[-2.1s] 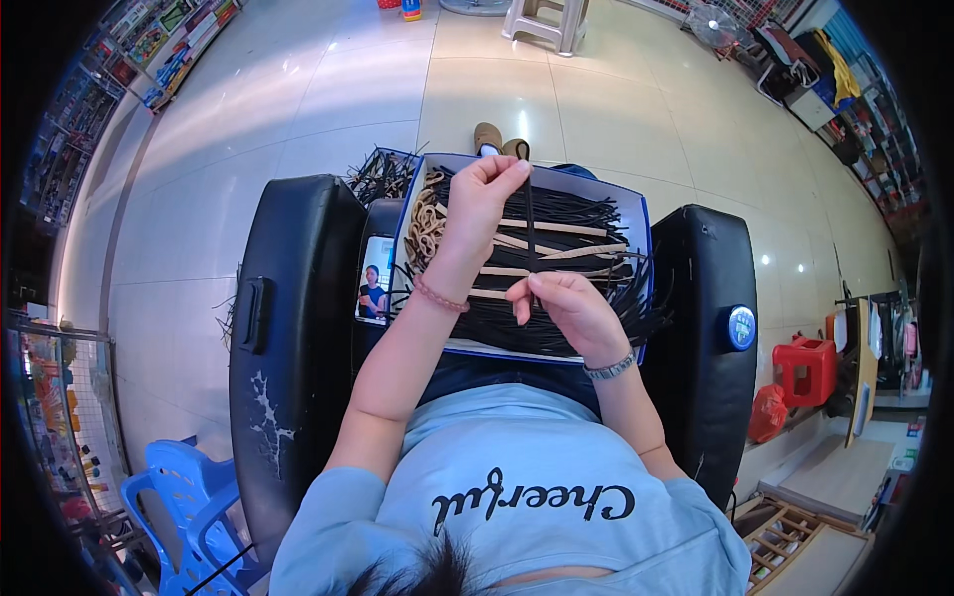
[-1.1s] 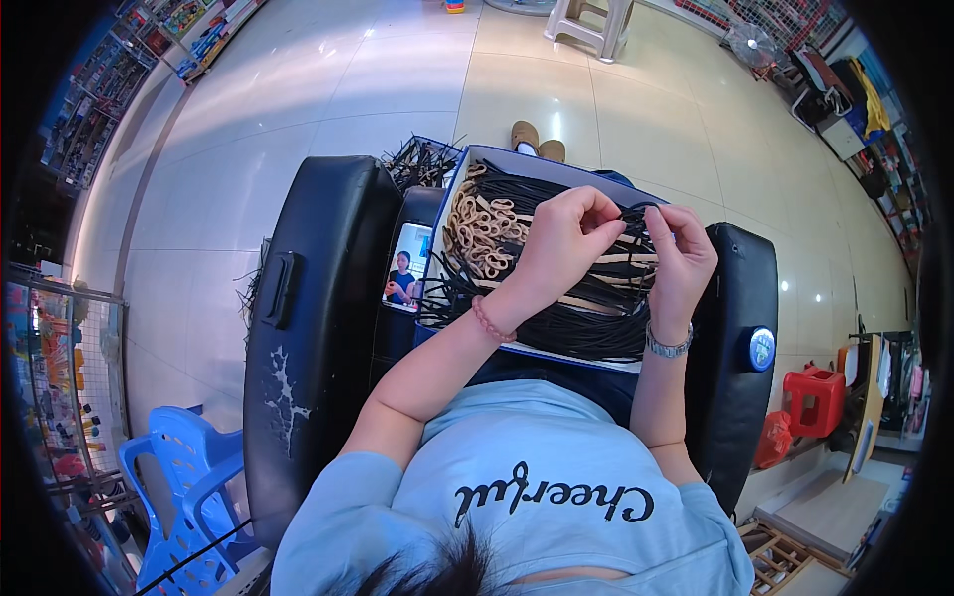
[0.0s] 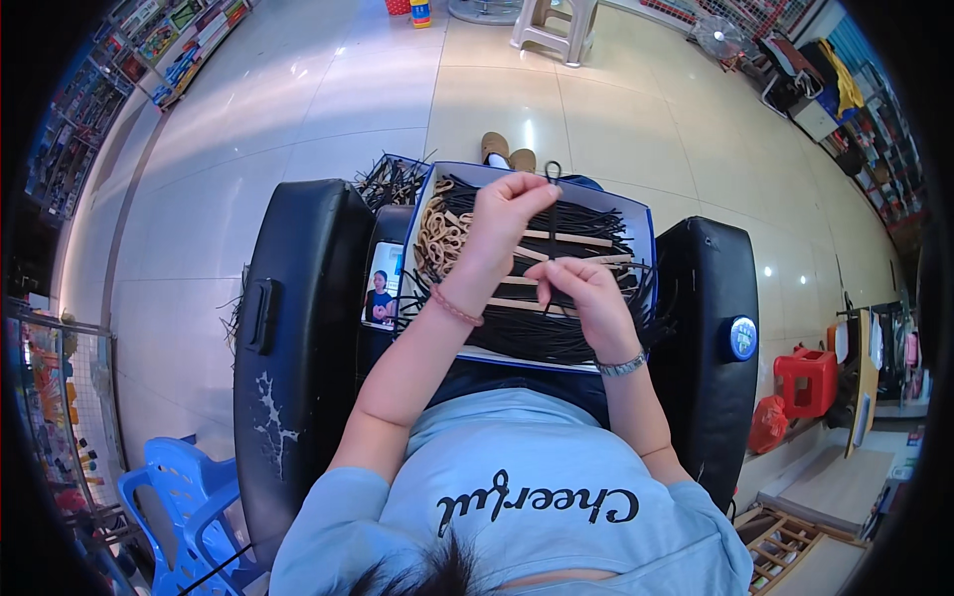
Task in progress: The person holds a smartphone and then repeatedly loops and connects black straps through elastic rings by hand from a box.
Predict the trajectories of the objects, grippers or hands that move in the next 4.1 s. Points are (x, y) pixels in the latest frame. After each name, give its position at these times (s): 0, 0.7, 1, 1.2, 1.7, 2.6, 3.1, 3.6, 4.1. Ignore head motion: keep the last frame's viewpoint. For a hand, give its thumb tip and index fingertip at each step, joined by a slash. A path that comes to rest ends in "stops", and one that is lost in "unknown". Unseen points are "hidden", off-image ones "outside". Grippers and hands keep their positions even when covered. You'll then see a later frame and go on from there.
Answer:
folded black cord: (553, 231) (546, 228) (568, 222) (575, 213) (575, 217) (526, 224) (584, 224) (496, 232) (478, 233)
flat tan strap: hidden hidden hidden hidden hidden (574, 260) (574, 260) (574, 260) (553, 251)
left hand: (555, 188)/(555, 185) (549, 181)/(553, 184) (570, 211)/(572, 212) (573, 219)/(573, 219) (570, 213)/(570, 216) (527, 166)/(534, 167) (578, 220)/(577, 224) (498, 207)/(505, 220) (472, 228)/(479, 241)
right hand: (553, 264)/(533, 273) (541, 297)/(530, 295) (580, 214)/(572, 205) (578, 215)/(572, 207) (585, 209)/(577, 202) (520, 294)/(497, 305) (588, 221)/(571, 201) (574, 251)/(575, 247) (604, 254)/(608, 252)

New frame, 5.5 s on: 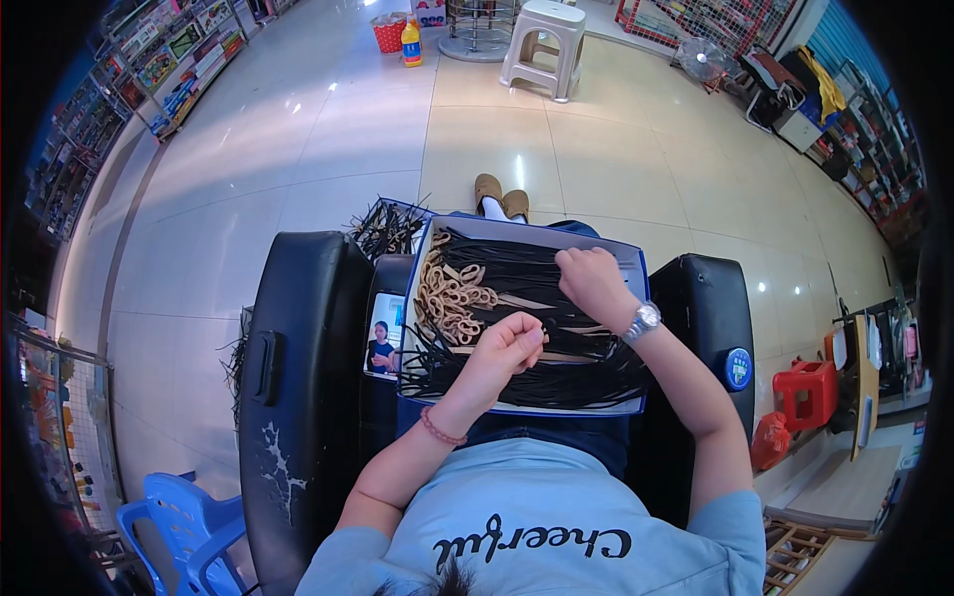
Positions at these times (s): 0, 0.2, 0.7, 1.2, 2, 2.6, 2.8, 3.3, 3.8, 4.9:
folded black cord: (543, 337) (547, 337) (548, 309) (543, 300) (552, 297) (559, 309) (555, 308) (554, 300) (555, 332) (604, 387)
flat black strap bundle: (544, 259) (574, 263) (539, 292) (539, 290) (555, 296) (565, 293) (556, 295) (548, 298) (563, 328) (593, 361)
left hand: (539, 328)/(544, 336) (541, 329)/(546, 337) (538, 309)/(542, 305) (534, 300)/(537, 298) (543, 294)/(549, 296) (545, 301)/(544, 296) (547, 298)/(542, 292) (544, 304)/(545, 302) (550, 329)/(560, 309) (510, 217)/(507, 225)
right hand: (565, 276)/(566, 273) (593, 274)/(589, 263) (559, 315)/(557, 277) (553, 311)/(557, 300) (553, 313)/(565, 300) (583, 303)/(579, 295) (566, 305)/(565, 296) (558, 307)/(557, 297) (562, 336)/(559, 324) (610, 359)/(600, 353)

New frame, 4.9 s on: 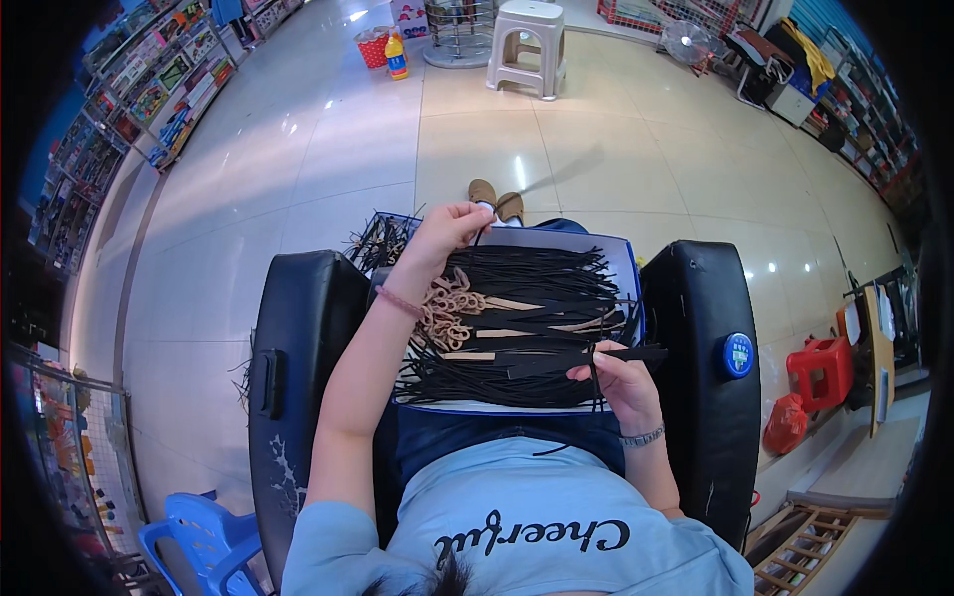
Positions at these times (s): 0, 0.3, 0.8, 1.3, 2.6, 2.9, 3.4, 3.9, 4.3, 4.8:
folded black cord: (595, 384) (587, 385) (582, 385) (591, 387) (558, 378) (540, 372) (526, 370) (530, 366) (529, 363) (537, 372)
flat black strap bundle: (581, 359) (576, 361) (568, 358) (580, 359) (554, 342) (537, 333) (528, 331) (535, 328) stops
thin black strand: (495, 209) (427, 208) hidden hidden hidden hidden hidden hidden hidden hidden
thin black cord: hidden hidden hidden hidden (489, 272) (495, 315) (519, 322) (527, 318) hidden hidden
left hand: (490, 223)/(488, 231) (424, 191)/(433, 202) (399, 177)/(397, 173) (509, 270)/(506, 266) (474, 300)/(487, 302) (492, 315)/(497, 311) (507, 333)/(506, 328) (513, 334)/(510, 328) (516, 338)/(512, 331) (520, 341)/(513, 336)
right hand: (599, 356)/(589, 350) (589, 357)/(579, 354) (583, 354)/(574, 351) (593, 356)/(584, 353) (558, 343)/(556, 337) (536, 334)/(534, 326) (522, 332)/(520, 323) (529, 334)/(525, 319) (535, 339)/(530, 321) (532, 341)/(530, 327)

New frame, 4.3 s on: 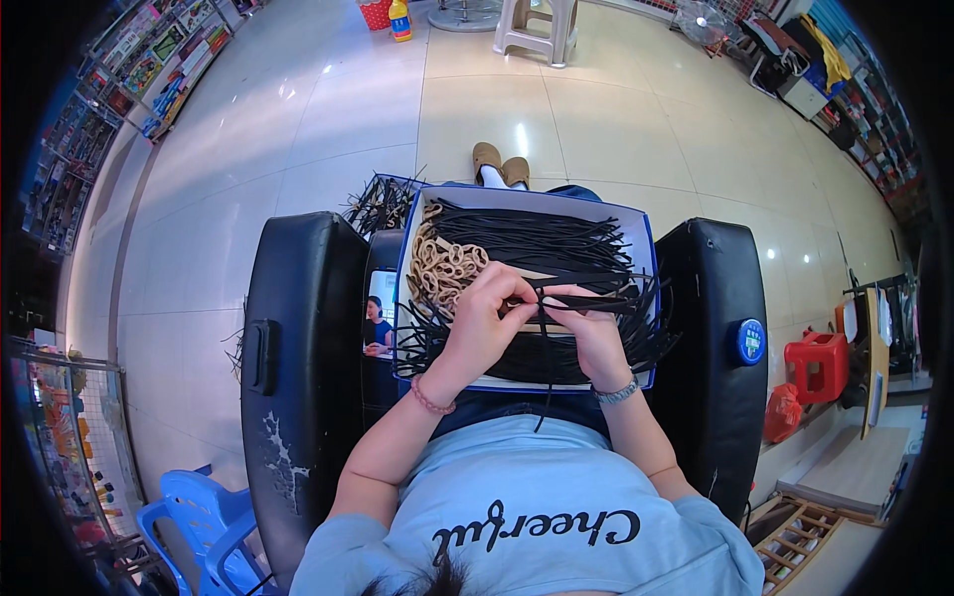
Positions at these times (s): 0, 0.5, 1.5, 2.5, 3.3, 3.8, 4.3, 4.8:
folded black cord: (543, 335) (550, 344) (554, 347) (564, 319) (580, 321) (583, 316) (556, 289) (557, 287)
flat black strap bundle: (549, 301) (553, 302) (555, 307) (569, 289) (575, 282) (585, 267) (581, 274) (581, 287)
tan elastic ring: hidden hidden (517, 286) (563, 270) (580, 251) (575, 254) (567, 260) (564, 273)
left hand: (530, 307)/(526, 300) (534, 311)/(528, 305) (505, 276)/(505, 273) (549, 310)/(557, 300) (574, 348)/(575, 342) (576, 328)/(575, 342) (553, 299)/(551, 321) (553, 289)/(536, 310)
right hand: (549, 309)/(545, 290) (546, 312)/(544, 296) (554, 309)/(550, 294) (569, 285)/(561, 276) (579, 270)/(572, 263) (579, 269)/(578, 255) (570, 275)/(569, 254) (567, 287)/(571, 263)

